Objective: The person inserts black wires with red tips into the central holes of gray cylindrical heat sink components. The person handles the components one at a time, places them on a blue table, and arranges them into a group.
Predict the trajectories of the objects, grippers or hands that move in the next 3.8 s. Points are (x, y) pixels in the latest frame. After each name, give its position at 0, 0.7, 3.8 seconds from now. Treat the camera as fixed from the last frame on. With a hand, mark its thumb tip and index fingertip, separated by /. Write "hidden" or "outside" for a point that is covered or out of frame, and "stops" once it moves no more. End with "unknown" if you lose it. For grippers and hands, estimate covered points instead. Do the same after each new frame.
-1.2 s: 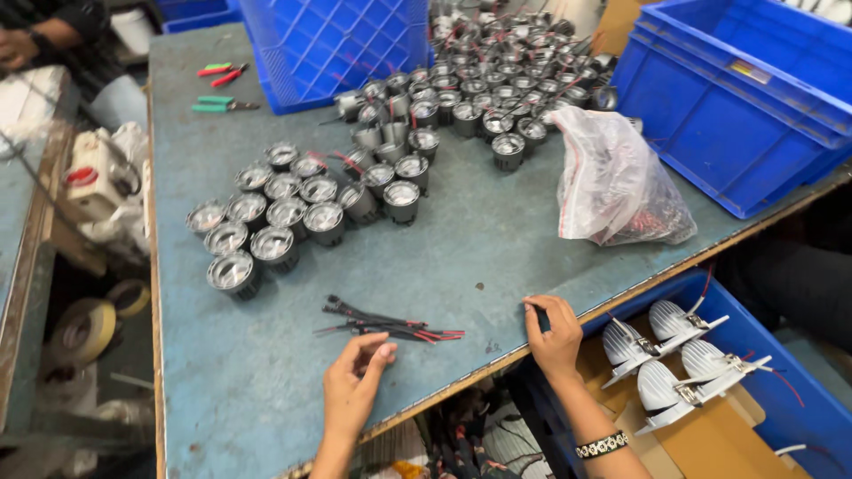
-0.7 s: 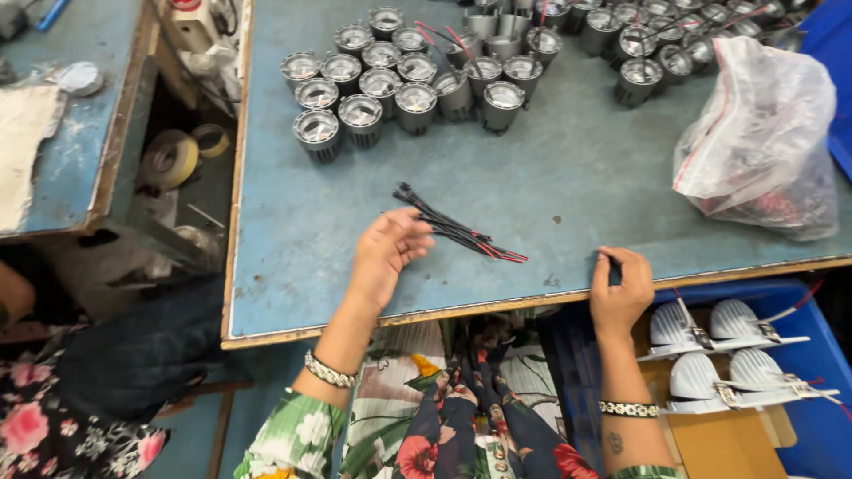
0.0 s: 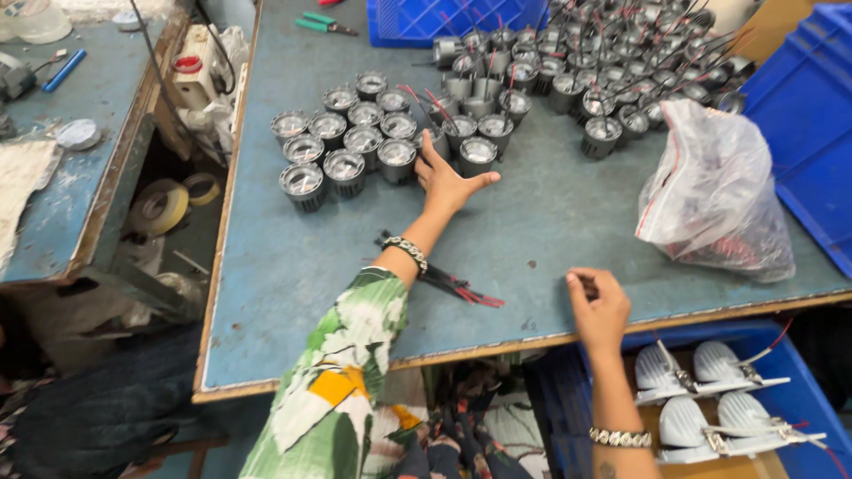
gray cylindrical heat sink: (477, 157) (504, 141) hidden
gray cylindrical heat sink: (433, 144) (476, 117) hidden
gray cylindrical heat sink: (494, 133) (539, 131) hidden
gray cylindrical heat sink: (459, 133) (513, 111) hidden
left hand: (495, 179)/(422, 135) (520, 169)/(472, 105) (405, 244)/(401, 227)

